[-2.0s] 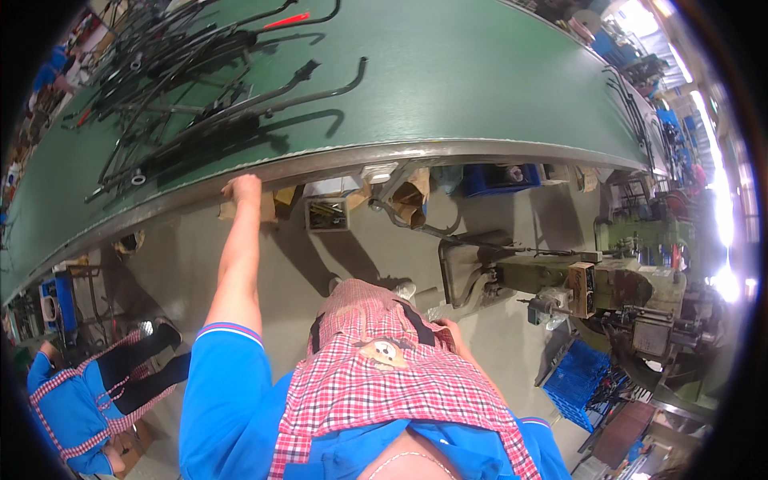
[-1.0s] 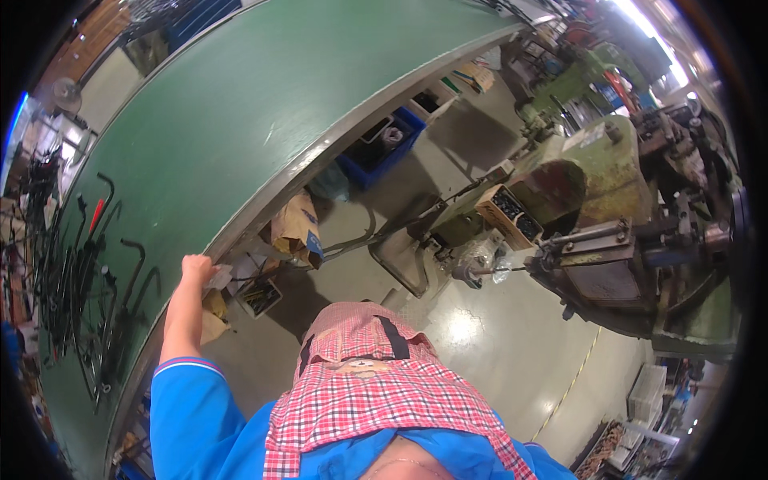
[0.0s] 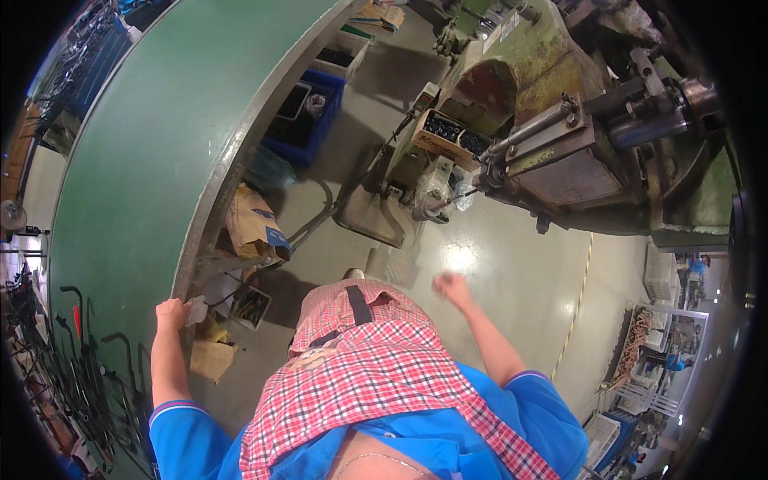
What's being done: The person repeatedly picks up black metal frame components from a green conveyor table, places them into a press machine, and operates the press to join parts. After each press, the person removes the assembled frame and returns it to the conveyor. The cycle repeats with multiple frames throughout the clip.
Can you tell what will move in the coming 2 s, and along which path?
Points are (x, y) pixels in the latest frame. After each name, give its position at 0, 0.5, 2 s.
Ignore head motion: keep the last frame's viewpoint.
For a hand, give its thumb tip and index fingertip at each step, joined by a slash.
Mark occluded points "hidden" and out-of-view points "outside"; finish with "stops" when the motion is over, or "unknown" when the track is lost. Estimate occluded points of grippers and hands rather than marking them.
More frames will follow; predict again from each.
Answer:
right hand: (436, 286)/(439, 287) (452, 202)/(457, 202) (268, 228)/(269, 221)

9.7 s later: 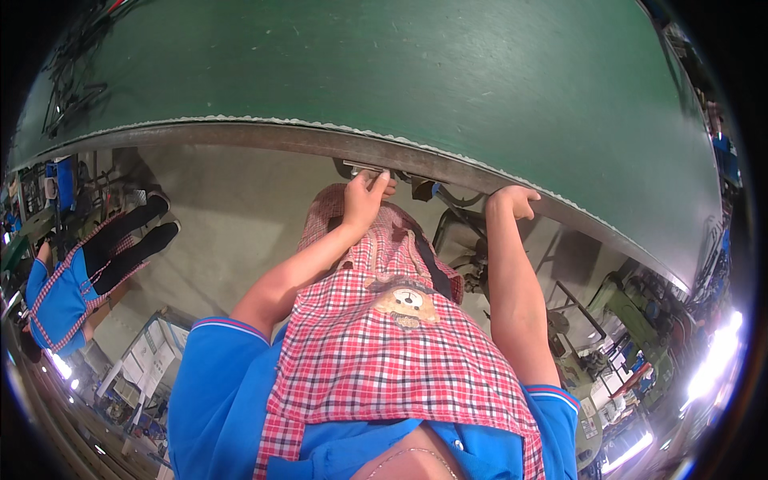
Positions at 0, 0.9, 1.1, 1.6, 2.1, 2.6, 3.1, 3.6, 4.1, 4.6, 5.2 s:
black metal folding frame: hidden (666, 152) (666, 152) (666, 152) (666, 152) (666, 152) (672, 146) (682, 147) (624, 82) (512, 39) (526, 38)
thin silver rivet pin: (364, 167) (377, 173) (381, 167) (375, 182) (435, 192) (491, 204) hidden hidden hidden hidden hidden
left hand: (385, 172)/(388, 179) (399, 177)/(402, 181) (396, 170)/(401, 173) (386, 189)/(383, 195) (433, 262)/(428, 260) (491, 219)/(486, 215) (589, 92)/(597, 75) (610, 112)/(603, 98) (341, 8)/outside (381, 107)/(362, 104) (380, 109)/(379, 127)

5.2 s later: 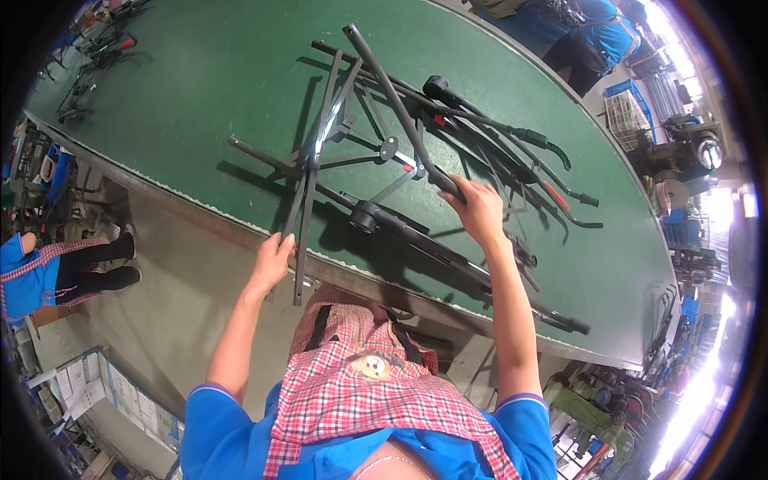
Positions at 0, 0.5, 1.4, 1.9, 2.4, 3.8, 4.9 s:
black metal folding frame: (414, 180) (413, 176) (413, 177) (412, 173) (401, 147) (187, 386) (195, 443)
left hand: (290, 236)/(289, 250) (226, 207)/(229, 220) (328, 247)/(325, 253) (444, 280)/(448, 265) (332, 192)/(350, 191) (197, 427)/(197, 420) (220, 443)/(212, 435)
right hand: (439, 202)/(446, 185) (410, 225)/(401, 208) (404, 162)/(397, 137) (382, 238)/(355, 171) (377, 217)/(362, 163) (186, 448)/(210, 472) (205, 467)/(225, 478)

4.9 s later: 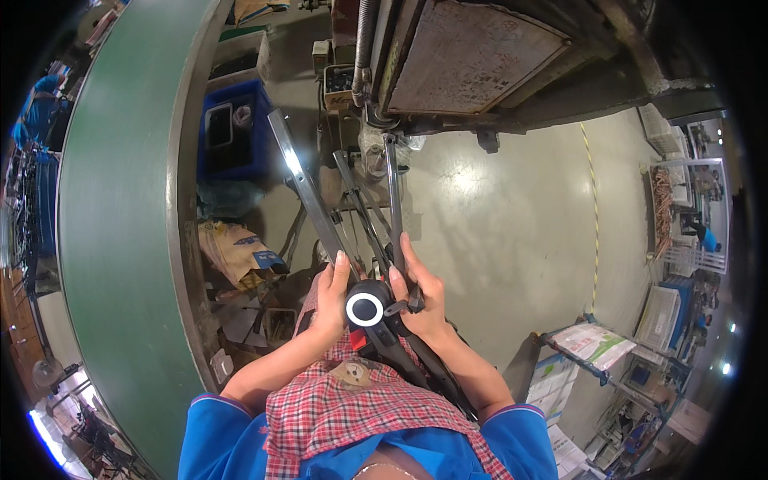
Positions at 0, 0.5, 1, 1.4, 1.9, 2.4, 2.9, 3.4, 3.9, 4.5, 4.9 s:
black metal folding frame: (374, 294) (376, 274) (369, 260) (367, 259) (373, 270) (379, 274) (379, 274) (393, 256) (408, 238) (411, 229) (407, 226)
left hand: (340, 254)/(356, 270) (341, 234)/(338, 235) (339, 85)/(335, 81) (357, 101)/(351, 100) (387, 146)/(382, 145) (356, 183)/(346, 152) (394, 321)/(393, 311) (414, 330)/(407, 321) (435, 332)/(422, 315) stops
right hand: (397, 272)/(408, 236) (397, 263)/(407, 232) (395, 270)/(409, 239) (392, 266)/(413, 233) (389, 274)/(396, 270) (402, 282)/(401, 271) (402, 272)/(403, 256) (399, 148)/(400, 146) (406, 139)/(403, 138) (390, 82)/(393, 77) (386, 80)/(389, 74)

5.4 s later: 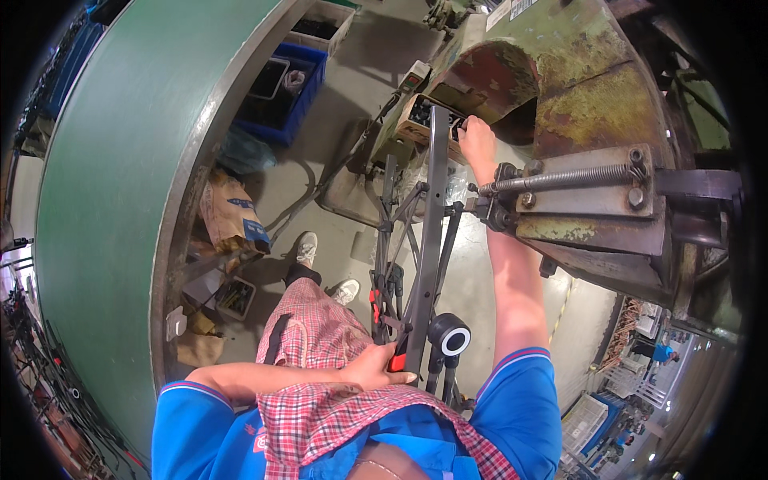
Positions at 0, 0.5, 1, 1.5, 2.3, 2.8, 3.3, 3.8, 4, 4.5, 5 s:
black metal folding frame: (420, 276) (420, 286) (423, 307) (431, 316) (438, 322) (443, 318) (449, 331) (410, 349) (389, 368) outside (130, 405)
left hand: (412, 377)/(400, 359) (413, 374)/(407, 351) (407, 365)/(392, 351) (406, 204)/(442, 165) (413, 211)/(439, 178) (406, 214)/(443, 175) (416, 218)/(462, 175) (384, 291)/(383, 311) (379, 321)/(381, 326) outside/(133, 479) (176, 440)/(172, 432)
right hand: (461, 128)/(468, 125) (453, 209)/(450, 200) (438, 383)/(417, 372) (427, 395)/(425, 372) (446, 393)/(442, 382) (452, 390)/(451, 380) (449, 395)/(448, 381) (410, 406)/(414, 390) (399, 417)/(401, 396) outside (152, 420)/(149, 420)

